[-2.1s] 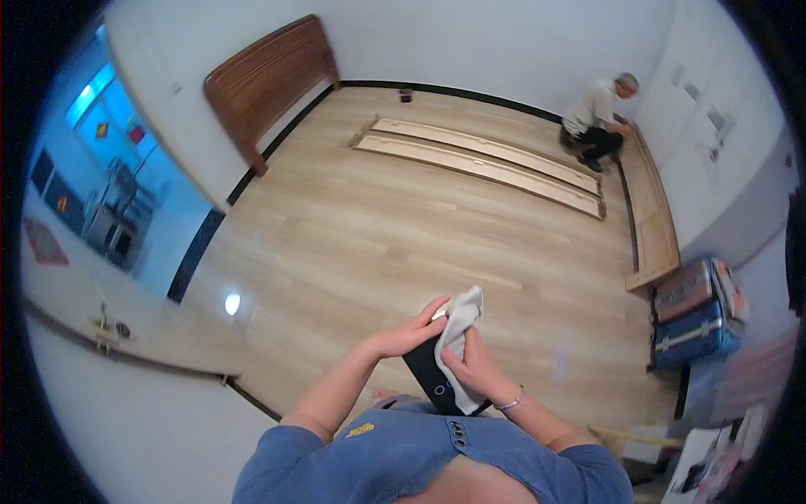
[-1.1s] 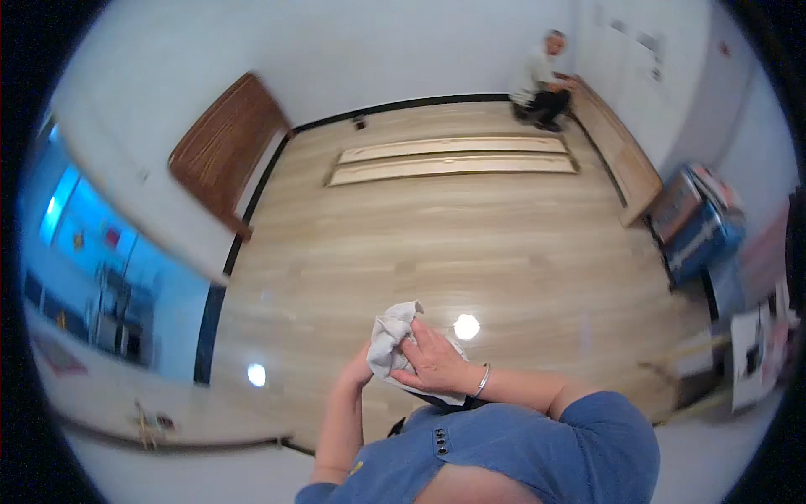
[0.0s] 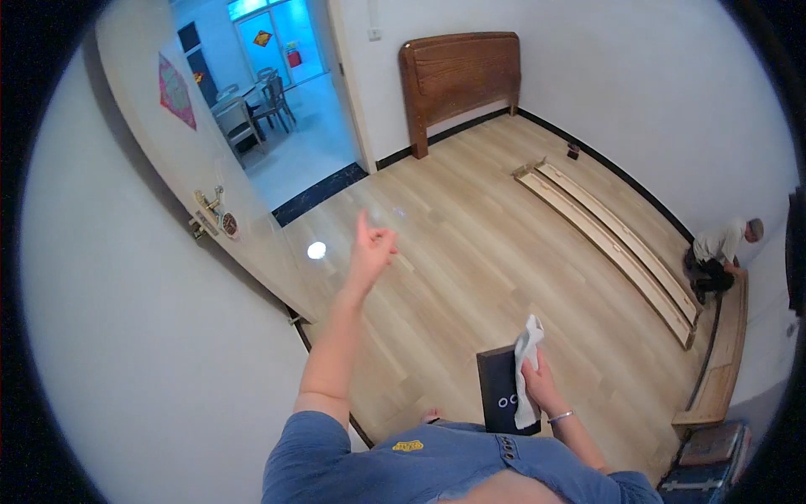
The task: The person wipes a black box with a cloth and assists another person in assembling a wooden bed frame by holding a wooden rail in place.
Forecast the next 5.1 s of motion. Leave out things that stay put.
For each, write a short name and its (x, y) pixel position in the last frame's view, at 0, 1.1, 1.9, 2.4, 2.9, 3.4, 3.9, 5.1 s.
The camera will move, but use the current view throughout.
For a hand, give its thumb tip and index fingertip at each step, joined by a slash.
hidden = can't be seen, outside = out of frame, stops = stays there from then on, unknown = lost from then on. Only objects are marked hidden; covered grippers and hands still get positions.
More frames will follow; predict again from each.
black iQOO box: (506, 391) (513, 381) (559, 352) (568, 375) (553, 384) (549, 379) (582, 364) (565, 364)
white cloth: (526, 365) (537, 367) (592, 341) (615, 345) (593, 352) (581, 379) (602, 391) (591, 378)
left hand: (394, 234)/(364, 212) (529, 351)/(536, 327) (565, 314)/(567, 304) (562, 336)/(568, 322) (555, 344)/(560, 327) (546, 345)/(553, 326) (552, 348)/(552, 330) (553, 328)/(552, 301)
right hand: (522, 361)/(529, 345) (552, 349)/(542, 344) (582, 357)/(599, 329) (619, 340)/(624, 335) (583, 372)/(600, 339) (589, 374)/(582, 373) (623, 381)/(611, 370) (580, 394)/(589, 373)

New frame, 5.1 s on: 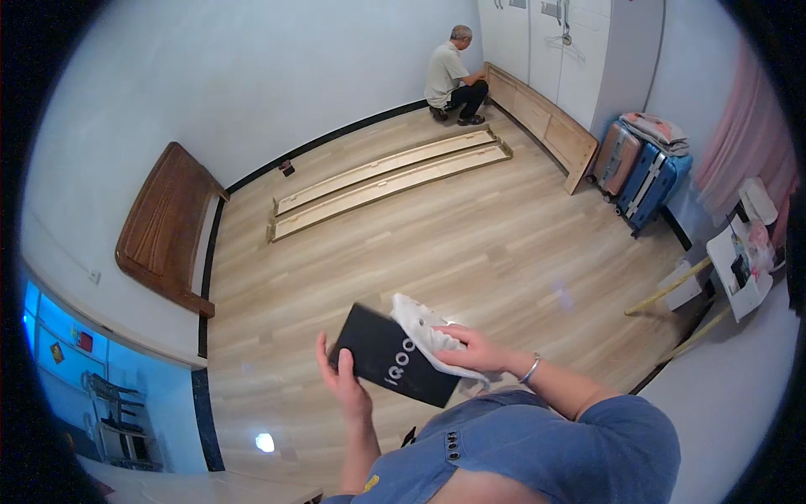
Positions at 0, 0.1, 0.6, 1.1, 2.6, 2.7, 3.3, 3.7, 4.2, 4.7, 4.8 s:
black iQOO box: (397, 357) (417, 360) (402, 353) (421, 356) (425, 401) (421, 399) (435, 391) (448, 389) (452, 396) (452, 384) (450, 383)
white cloth: (429, 334) (438, 331) (448, 323) (450, 303) (422, 373) (423, 368) (431, 333) (448, 339) (436, 347) (452, 336) (460, 332)
left hand: (351, 355)/(331, 337) (362, 359)/(347, 336) (364, 360)/(358, 348) (372, 380)/(378, 356) (398, 372)/(387, 347) (396, 366)/(386, 342) (408, 362)/(392, 334) (441, 367)/(424, 342) (456, 379)/(435, 354) (449, 378)/(427, 356) (448, 377)/(426, 355)
right hand: (436, 356)/(426, 330) (455, 354)/(438, 325) (448, 321)/(446, 303) (452, 303)/(445, 303) (426, 387)/(418, 365) (423, 384)/(414, 360) (427, 333)/(431, 324) (434, 341)/(435, 337) (420, 343)/(430, 332) (449, 326)/(453, 329) (458, 324)/(456, 327)

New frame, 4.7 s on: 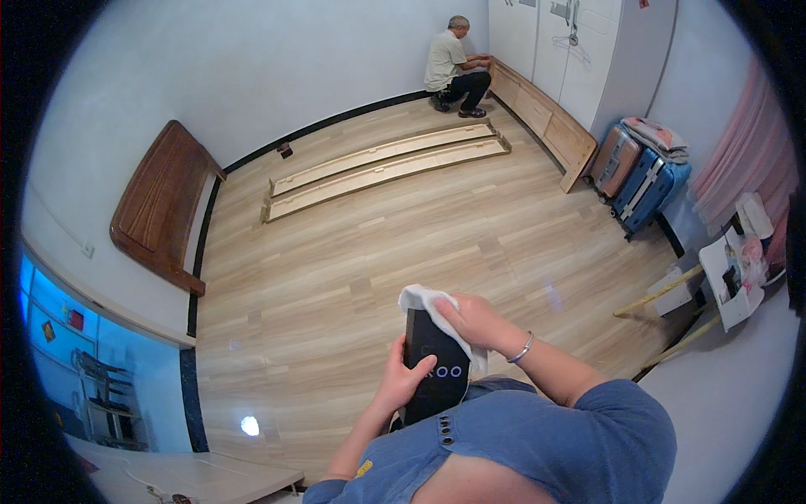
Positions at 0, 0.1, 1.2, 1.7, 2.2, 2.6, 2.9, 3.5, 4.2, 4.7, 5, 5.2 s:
black iQOO box: (437, 364) (435, 363) (499, 292) (441, 323) (420, 372) (422, 401) (398, 410) (375, 400) (355, 362) (334, 373) (344, 377) (365, 393)
white cloth: (440, 315) (447, 312) (516, 326) (483, 338) (427, 343) (420, 373) (415, 359) (383, 344) (381, 360) (342, 371) (337, 375) (346, 362)
left hand: (434, 358)/(414, 335) (433, 356)/(413, 334) (423, 376)/(423, 368) (402, 344)/(394, 328) (389, 347)/(377, 328) (407, 395)/(404, 374) (382, 408)/(379, 389) (360, 404)/(351, 388) (340, 381)/(327, 369) (325, 384)/(309, 371) (338, 387)/(319, 370) (351, 395)/(336, 375)
right hand: (437, 304)/(441, 309) (446, 302)/(444, 308) (518, 295)/(496, 298) (462, 320)/(454, 320) (434, 359)/(419, 336) (427, 390)/(415, 375) (409, 354)/(407, 353) (391, 358)/(389, 342) (373, 371)/(372, 348) (369, 410)/(350, 374) (365, 414)/(345, 378) (356, 384)/(347, 348)

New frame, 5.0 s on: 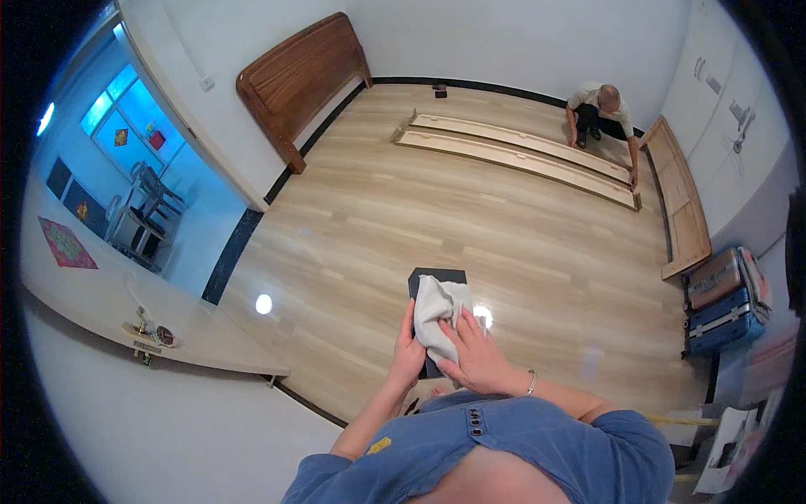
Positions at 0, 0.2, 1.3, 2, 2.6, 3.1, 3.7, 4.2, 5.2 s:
black iQOO box: (440, 320) (450, 345) (420, 324) (411, 315) (511, 339) (525, 337) (565, 354) (569, 350) (559, 354)
white cloth: (440, 315) (454, 309) (447, 363) (454, 350) (558, 304) (548, 298) (528, 386) (568, 310) (599, 327)
left hand: (429, 327)/(417, 301) (439, 340)/(431, 315) (410, 329)/(398, 297) (381, 291)/(366, 272) (489, 329)/(475, 300) (489, 329)/(478, 301) (528, 331)/(526, 312) stops
right hand: (441, 364)/(445, 322) (450, 333)/(462, 297) (450, 335)/(442, 339) (453, 334)/(451, 331) (573, 304)/(554, 302) (567, 304)/(545, 302) (569, 317)/(548, 323) (575, 303)/(554, 314) (603, 346)/(590, 340)

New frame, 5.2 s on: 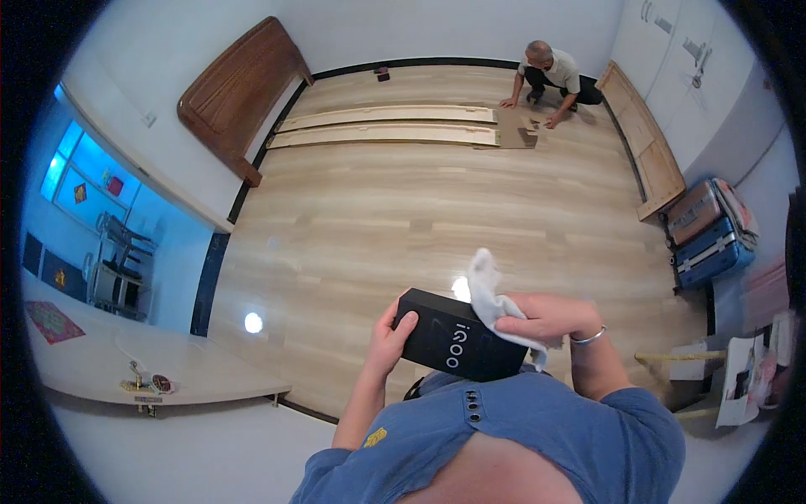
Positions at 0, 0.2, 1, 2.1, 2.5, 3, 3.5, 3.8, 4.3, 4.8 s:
black iQOO box: (460, 336) (463, 340) (472, 336) (484, 333) (477, 341) (461, 348) (450, 346) (443, 350) stops
white cloth: (495, 302) (457, 293) (502, 316) (459, 292) (457, 287) (444, 294) (438, 298) (429, 301) (420, 305) (423, 300)
left hand: (415, 314)/(415, 294) (424, 309)/(425, 292) (441, 308)/(438, 297) (437, 299)/(435, 296) (429, 292)/(426, 290) (421, 301)/(419, 299) (416, 307)/(416, 300) (410, 311)/(409, 307) (400, 315)/(401, 314) (400, 310)/(399, 314)
right hand: (497, 326)/(492, 317) (469, 332)/(458, 300) (502, 343)/(497, 330) (455, 312)/(456, 301) (451, 312)/(454, 298) (437, 318)/(450, 306) (432, 321)/(446, 308) (427, 324)/(441, 311) (417, 326)/(433, 312) (416, 323)/(432, 309)

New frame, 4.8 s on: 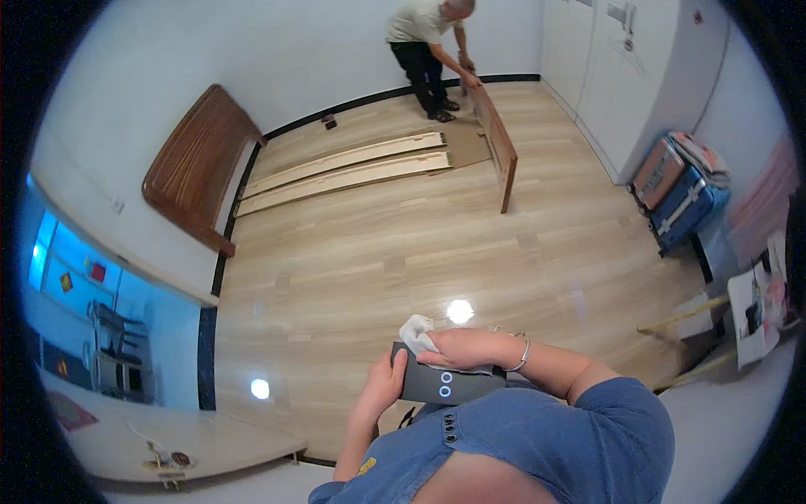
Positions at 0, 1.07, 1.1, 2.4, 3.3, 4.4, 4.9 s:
black iQOO box: (447, 375) (675, 262) (681, 260) (744, 257) hidden hidden hidden
white cloth: (421, 336) (677, 296) (682, 294) (715, 214) (534, 84) (463, 99) (467, 113)
wooden bed footboard: (494, 136) (494, 136) (494, 136) (494, 136) (470, 100) (465, 118) (464, 119)
left hand: (403, 351)/(402, 354) (658, 248)/(655, 235) (665, 250)/(663, 237) (682, 227)/(680, 219) (493, 125)/(482, 121) (477, 126)/(467, 126) (476, 124)/(463, 117)
right hand: (420, 359)/(431, 342) (677, 277)/(672, 275) (682, 275)/(677, 274) (714, 218)/(715, 221) (544, 90)/(535, 83) (471, 106)/(460, 101) (475, 121)/(466, 118)

